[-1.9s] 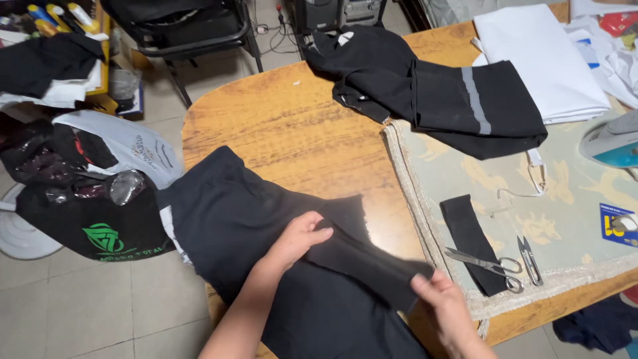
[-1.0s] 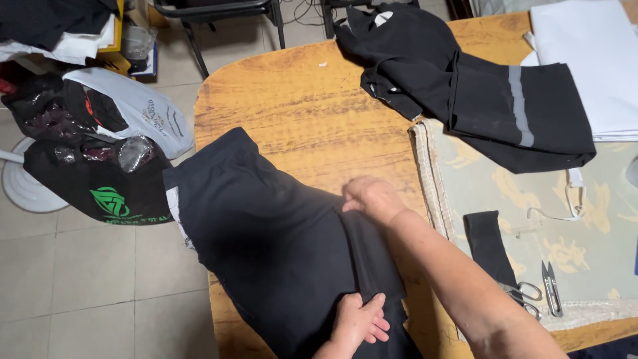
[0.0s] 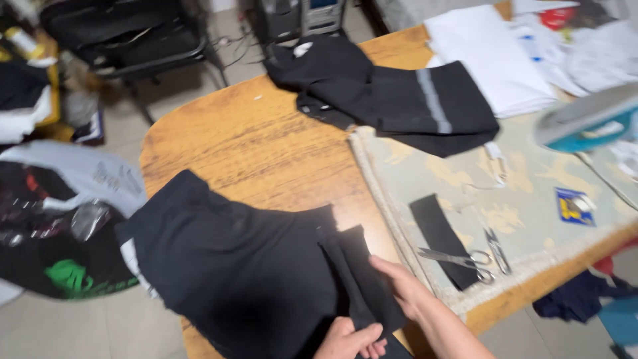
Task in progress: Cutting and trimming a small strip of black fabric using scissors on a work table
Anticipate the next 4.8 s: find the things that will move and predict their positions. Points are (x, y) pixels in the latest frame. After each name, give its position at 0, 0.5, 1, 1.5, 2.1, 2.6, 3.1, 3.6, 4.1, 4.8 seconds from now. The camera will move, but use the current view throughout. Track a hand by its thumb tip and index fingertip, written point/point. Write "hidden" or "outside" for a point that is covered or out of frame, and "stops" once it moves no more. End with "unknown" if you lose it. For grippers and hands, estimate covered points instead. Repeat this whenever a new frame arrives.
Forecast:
black fabric band: (364, 279) (396, 324) (442, 348) outside (469, 345) (472, 350) (456, 351) (429, 339) (421, 327) (427, 328)
large silver scissors: (462, 260) (462, 260) (462, 260) (462, 260) (462, 260) (462, 260) (462, 260) (458, 260) (450, 250) (523, 357)
left hand: (381, 327)/(383, 345) (381, 320)/(361, 308) (426, 353)/(416, 358) (441, 341)/outside (471, 343)/(458, 320) (479, 344)/outside (450, 317)/(432, 314) (406, 307)/(408, 314) (396, 298)/(401, 301) (400, 306)/(388, 329)
right hand: (370, 260)/(357, 270) (403, 326)/(395, 303) (464, 358)/(477, 331) outside/(494, 333) (495, 346)/(498, 334) (488, 347)/(489, 334) (476, 321)/(472, 311) (488, 276)/(467, 251) (496, 269)/(457, 245) outside

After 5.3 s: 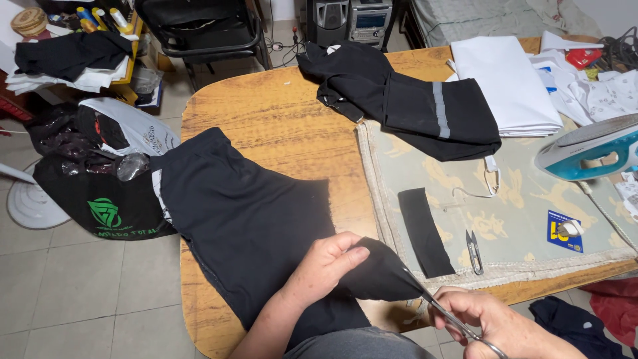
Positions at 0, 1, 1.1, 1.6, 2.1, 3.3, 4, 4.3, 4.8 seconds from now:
black fabric band: (380, 274) (377, 278) (377, 278) (379, 285) (379, 285) (388, 296) (387, 298) (383, 287) (377, 267)
large silver scissors: (444, 312) (430, 305) (430, 305) (423, 303) (423, 304) (418, 301) (435, 263) (428, 265) (426, 257)
left hand: (366, 249)/(348, 264) (367, 256)/(336, 262) (366, 255)/(335, 262) (372, 262)/(344, 270) (372, 262)/(378, 258) (381, 273)/(345, 272) (381, 276)/(353, 280) (377, 268)/(373, 271) (371, 251)/(355, 269)
right hand: (467, 351)/(443, 331) (450, 347)/(447, 332) (452, 347)/(447, 332) (432, 348)/(439, 327) (431, 349)/(431, 325) (421, 346)/(435, 323) (424, 315)/(428, 296) (400, 291)/(413, 279) (406, 280)/(406, 255)

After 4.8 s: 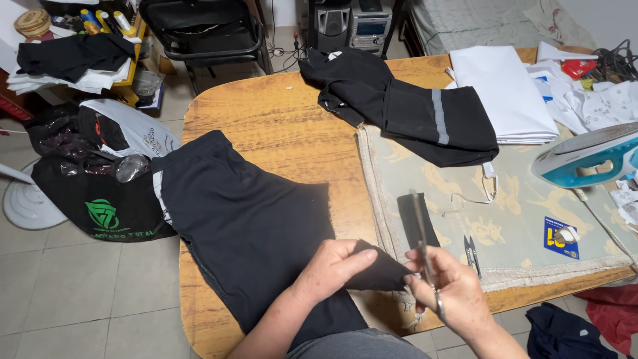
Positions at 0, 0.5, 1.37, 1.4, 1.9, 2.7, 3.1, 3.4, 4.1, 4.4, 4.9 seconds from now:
black fabric band: (379, 269) (377, 265) (379, 268) (379, 268) (380, 259) (388, 274) (395, 280) (398, 293) (341, 263) (302, 270) (320, 222)
large silver scissors: (427, 259) (440, 270) (438, 300) (437, 300) (439, 302) (430, 297) (433, 300) (430, 298) (452, 244) (439, 243) (434, 232)
left hand: (373, 253)/(357, 270) (365, 243)/(348, 258) (371, 245)/(336, 249) (371, 245)/(336, 249) (371, 249)/(351, 260) (387, 262)/(368, 272) (393, 264)/(370, 273) (398, 275)/(388, 283) (330, 244)/(331, 251) (275, 221)/(279, 226) (272, 179)/(295, 172)
right hand: (407, 282)/(407, 258) (425, 305)/(422, 280) (455, 352)/(445, 327) (455, 352)/(445, 327) (445, 354)/(447, 328) (431, 351)/(435, 325) (424, 348)/(437, 327) (425, 350)/(434, 321) (425, 262)/(451, 271) (428, 271)/(449, 248) (346, 276)/(354, 281)

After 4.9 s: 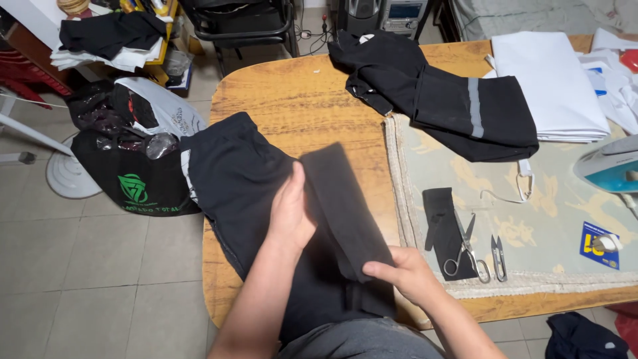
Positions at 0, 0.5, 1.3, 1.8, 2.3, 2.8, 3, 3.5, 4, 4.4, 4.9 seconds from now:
black fabric band: (344, 211) (398, 265) (406, 254) (408, 254) (403, 244) (403, 253) (407, 249) (403, 231) (421, 258) (418, 293) (420, 316)
left hand: (299, 165)/(321, 160) (393, 263)/(401, 262) (387, 242)/(394, 253) (381, 236)/(381, 240) (381, 231)/(387, 219) (390, 232)/(396, 218) (399, 244)/(401, 229) (401, 235)/(379, 210) (412, 254)/(414, 252) (410, 244)/(400, 260) (421, 275)/(402, 281)
right hand: (366, 268)/(374, 273) (417, 254)/(402, 249) (428, 252)/(421, 241) (431, 255)/(458, 223) (422, 257)/(430, 239) (429, 254)/(429, 245) (434, 251)/(434, 245) (437, 256)/(432, 233) (426, 264)/(428, 261) (438, 246)/(434, 268) (430, 278)/(451, 290)

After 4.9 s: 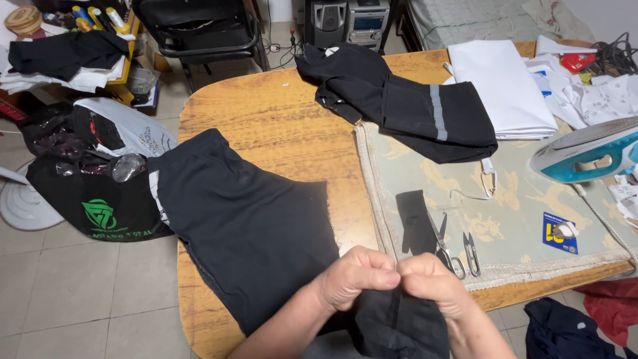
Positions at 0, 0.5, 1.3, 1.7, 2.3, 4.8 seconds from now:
black fabric band: (399, 319) (399, 277) (406, 317) (396, 326) (397, 277) hidden
left hand: (397, 278)/(379, 287) (379, 240)/(366, 256) (409, 276)/(406, 284) (414, 296)/(379, 297) (368, 242)/(363, 254) unknown
right hand: (406, 281)/(427, 290) (415, 242)/(415, 250) (410, 282)/(407, 274) (407, 296)/(437, 299) (423, 250)/(424, 260) (412, 330)/(406, 311)

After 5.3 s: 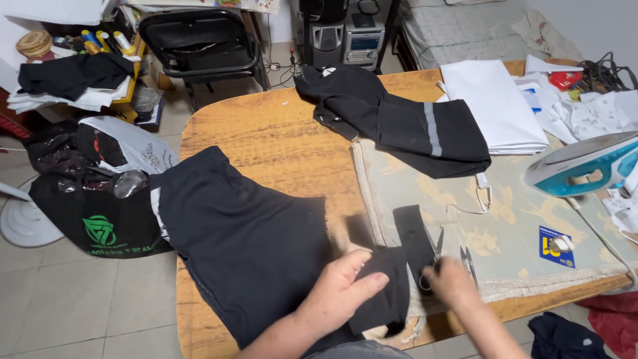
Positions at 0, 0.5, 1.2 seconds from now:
left hand: (383, 277)/(379, 276) (375, 273)/(346, 292) (365, 271)/(370, 276)
right hand: (427, 263)/(441, 260) (411, 275)/(434, 282) (431, 282)/(453, 264)

